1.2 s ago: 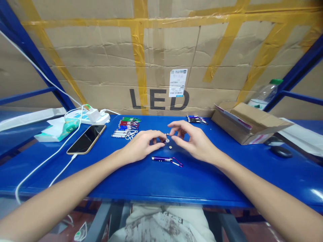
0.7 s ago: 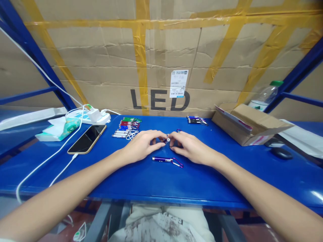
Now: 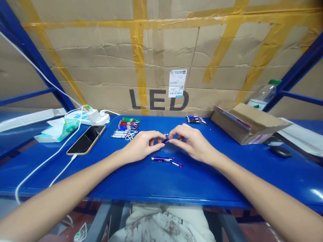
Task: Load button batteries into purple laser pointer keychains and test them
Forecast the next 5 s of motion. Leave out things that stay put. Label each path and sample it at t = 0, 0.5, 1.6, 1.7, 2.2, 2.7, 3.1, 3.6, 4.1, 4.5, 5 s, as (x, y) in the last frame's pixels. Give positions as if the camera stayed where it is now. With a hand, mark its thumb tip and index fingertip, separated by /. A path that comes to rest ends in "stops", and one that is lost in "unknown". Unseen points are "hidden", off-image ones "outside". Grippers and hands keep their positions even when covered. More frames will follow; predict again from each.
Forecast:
left hand: (165, 145)/(166, 141) (164, 143)/(165, 140) (164, 143)/(165, 137) (163, 142)/(164, 136) (164, 145)/(167, 135) (164, 145)/(167, 140) (164, 142)/(167, 138) (163, 141)/(166, 138) (163, 142)/(166, 137) (162, 140)/(165, 135) (162, 138)/(164, 134)
right hand: (171, 139)/(170, 140) (171, 139)/(169, 138) (179, 141)/(180, 143) (178, 139)/(179, 141) (172, 136)/(172, 137) (172, 137)/(172, 138) (172, 136)/(172, 138) (171, 138)/(172, 140) (168, 139)/(171, 142) (168, 138)/(172, 139) (169, 139)/(171, 137)

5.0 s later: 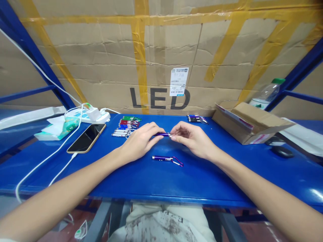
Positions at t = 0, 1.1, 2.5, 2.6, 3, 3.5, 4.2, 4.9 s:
purple laser pointer: (164, 134) (168, 139) (164, 138) (165, 138) (169, 139) (163, 135) (167, 140) (163, 136)
right hand: (170, 138)/(172, 136) (170, 139)/(175, 143) (168, 138)/(172, 141) (169, 138)/(172, 142) (173, 139)/(176, 143) (170, 133)/(172, 138) (169, 139)/(175, 145) (174, 127)/(176, 139)

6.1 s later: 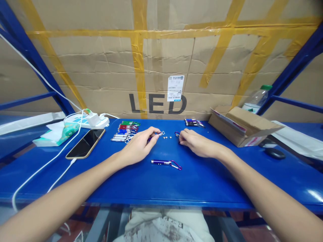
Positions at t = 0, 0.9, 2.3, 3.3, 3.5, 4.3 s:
purple laser pointer: (153, 136) (153, 139) (157, 143) stops
laser pointer end cap with ring: (162, 132) (164, 136) (165, 142) (164, 139) (164, 137) (165, 140)
purple carabiner clip: (177, 134) (173, 139) (169, 140) stops
left hand: (159, 136)/(161, 134) (160, 139)/(162, 137) (162, 146)/(162, 142) (163, 143)/(163, 140) (162, 141)/(161, 138) (162, 143)/(163, 141)
right hand: (182, 141)/(184, 144) (175, 140)/(179, 143) (169, 142)/(164, 141) (169, 141)/(164, 141) (168, 140)/(166, 144) (173, 136)/(171, 142)

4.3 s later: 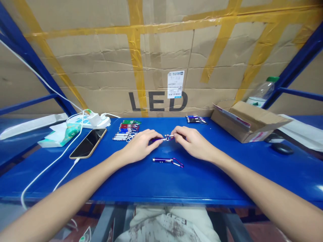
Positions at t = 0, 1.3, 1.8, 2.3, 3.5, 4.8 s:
purple laser pointer: (158, 139) (161, 154) (161, 157) stops
purple laser pointer: hidden (155, 135) (155, 135) (156, 136) (161, 139) (163, 141)
laser pointer end cap with ring: (166, 138) (168, 154) (171, 156) stops
purple carabiner clip: (172, 137) (172, 155) (176, 156) stops
silver button battery: hidden (165, 136) (165, 136) hidden (170, 141) (170, 143)
silver button battery: hidden (168, 135) (168, 135) hidden (172, 140) hidden
left hand: (163, 141)/(164, 139) (165, 152)/(165, 153) (166, 152)/(166, 155) (155, 139)/(158, 135) (162, 141)/(162, 138) (163, 143)/(164, 140)
right hand: (174, 134)/(173, 139) (175, 154)/(173, 152) (175, 143)/(170, 145) (178, 143)/(161, 134) (176, 138)/(170, 139) (172, 142)/(170, 144)

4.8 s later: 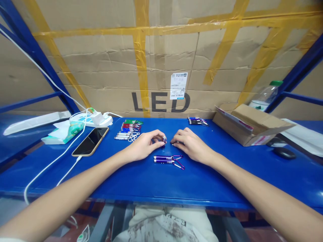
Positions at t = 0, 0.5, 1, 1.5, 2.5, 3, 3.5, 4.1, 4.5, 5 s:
left hand: (165, 143)/(166, 141) (165, 143)/(164, 140) (165, 143)/(165, 140) (165, 143)/(164, 140) (165, 144)/(165, 140) (165, 145)/(165, 141) (165, 146)/(165, 142) (166, 148)/(167, 145) (171, 152)/(168, 148) (170, 151)/(168, 147)
right hand: (174, 143)/(171, 145) (174, 144)/(177, 147) (175, 142)/(173, 144) (176, 145)/(179, 147) (180, 144)/(180, 144) (175, 147)/(173, 144) (175, 145)/(173, 143) (172, 144)/(171, 142) (171, 143)/(171, 138) (170, 142)/(170, 136)

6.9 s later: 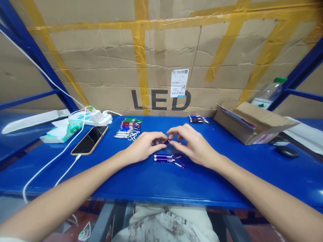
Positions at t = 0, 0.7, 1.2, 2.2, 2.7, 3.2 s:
purple laser pointer: (167, 142) (166, 139) (167, 140) (168, 140) (167, 135) (164, 131)
left hand: (167, 146)/(169, 143) (165, 142)/(167, 140) (166, 144)/(168, 141) (170, 146)/(170, 143) (167, 141)/(168, 136) (164, 137)/(167, 128)
right hand: (172, 141)/(168, 137) (183, 145)/(178, 144) (174, 139)/(171, 135) (173, 140)/(172, 141) (184, 126)/(180, 126) (184, 133)/(179, 132)

